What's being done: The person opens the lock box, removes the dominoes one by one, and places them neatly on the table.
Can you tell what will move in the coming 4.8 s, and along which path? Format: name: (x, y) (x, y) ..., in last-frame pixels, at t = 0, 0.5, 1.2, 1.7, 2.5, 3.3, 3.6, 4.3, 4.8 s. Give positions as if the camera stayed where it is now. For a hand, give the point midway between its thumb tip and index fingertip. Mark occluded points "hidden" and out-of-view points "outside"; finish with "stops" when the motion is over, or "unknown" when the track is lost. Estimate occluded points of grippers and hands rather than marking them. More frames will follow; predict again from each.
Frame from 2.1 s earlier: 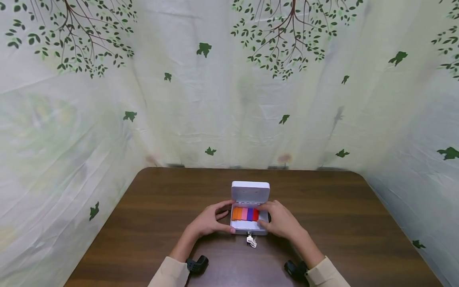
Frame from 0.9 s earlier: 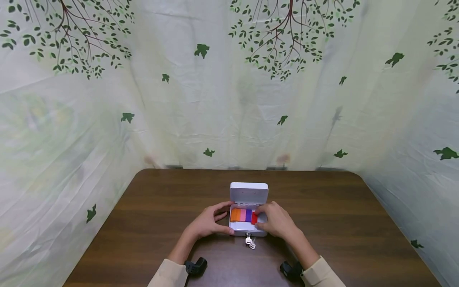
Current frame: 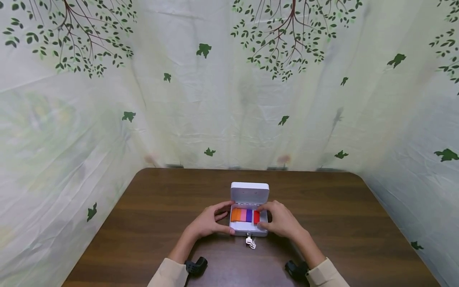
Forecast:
red domino: (257, 217) (259, 215) (263, 214) (271, 208) (286, 206) (289, 211) (288, 214) stops
right hand: (251, 217) (252, 215) (256, 213) (265, 208) (278, 206) (282, 211) (281, 214) (279, 216) (279, 217)

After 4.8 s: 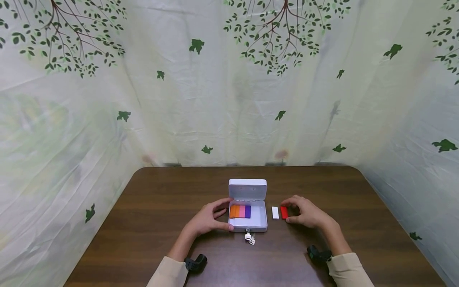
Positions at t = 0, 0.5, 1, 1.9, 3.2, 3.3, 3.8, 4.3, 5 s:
right hand: (277, 213) (276, 204) (264, 204) (250, 208) (242, 213) stops

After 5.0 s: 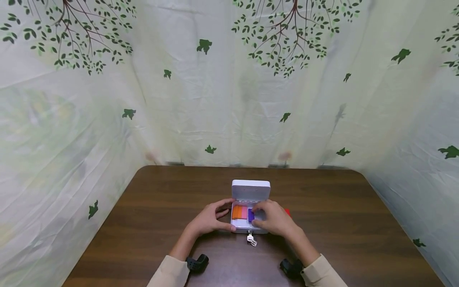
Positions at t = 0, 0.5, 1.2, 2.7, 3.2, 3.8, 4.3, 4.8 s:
purple domino: (251, 215) (257, 212) (265, 209) (293, 210) (296, 214) stops
right hand: (246, 217) (251, 211) (258, 210) (287, 210) (289, 214) (290, 216) (289, 212) (282, 206)

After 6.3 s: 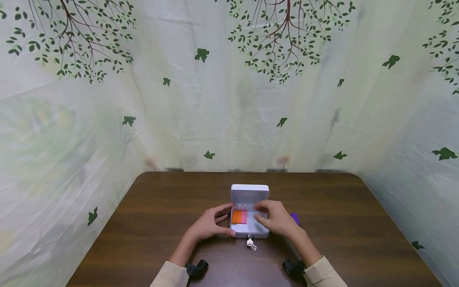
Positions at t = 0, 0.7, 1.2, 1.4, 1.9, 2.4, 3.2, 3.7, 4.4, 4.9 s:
pink domino: (244, 217) (244, 217) (244, 217) (244, 217) (245, 220) (246, 222) (249, 220) (252, 217) (257, 217) (265, 214)
right hand: (247, 213) (241, 215) (238, 220) (239, 221) (240, 223) (241, 224) (241, 219) (245, 217) (250, 217) (257, 214)

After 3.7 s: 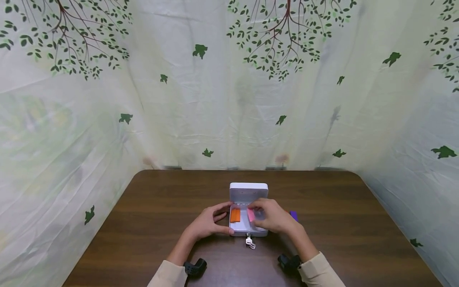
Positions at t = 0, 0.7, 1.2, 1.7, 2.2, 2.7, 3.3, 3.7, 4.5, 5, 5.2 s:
pink domino: (251, 215) (256, 215) (263, 213) (279, 210) (294, 208) (300, 214) (301, 216) stops
right hand: (244, 216) (249, 216) (256, 213) (271, 211) (286, 209) (292, 215) (294, 216) (294, 216) (294, 217) (294, 214) (294, 211)

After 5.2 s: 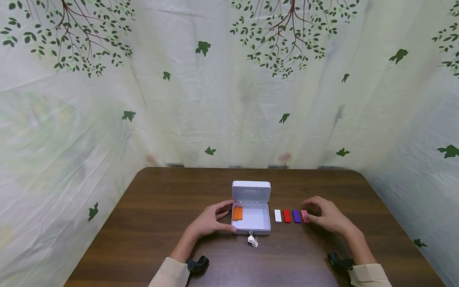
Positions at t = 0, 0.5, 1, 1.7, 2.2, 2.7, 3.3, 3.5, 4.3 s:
right hand: (297, 210) (290, 209) (278, 208) (261, 209) (250, 211) (242, 213) (236, 212) (235, 212) (237, 218)

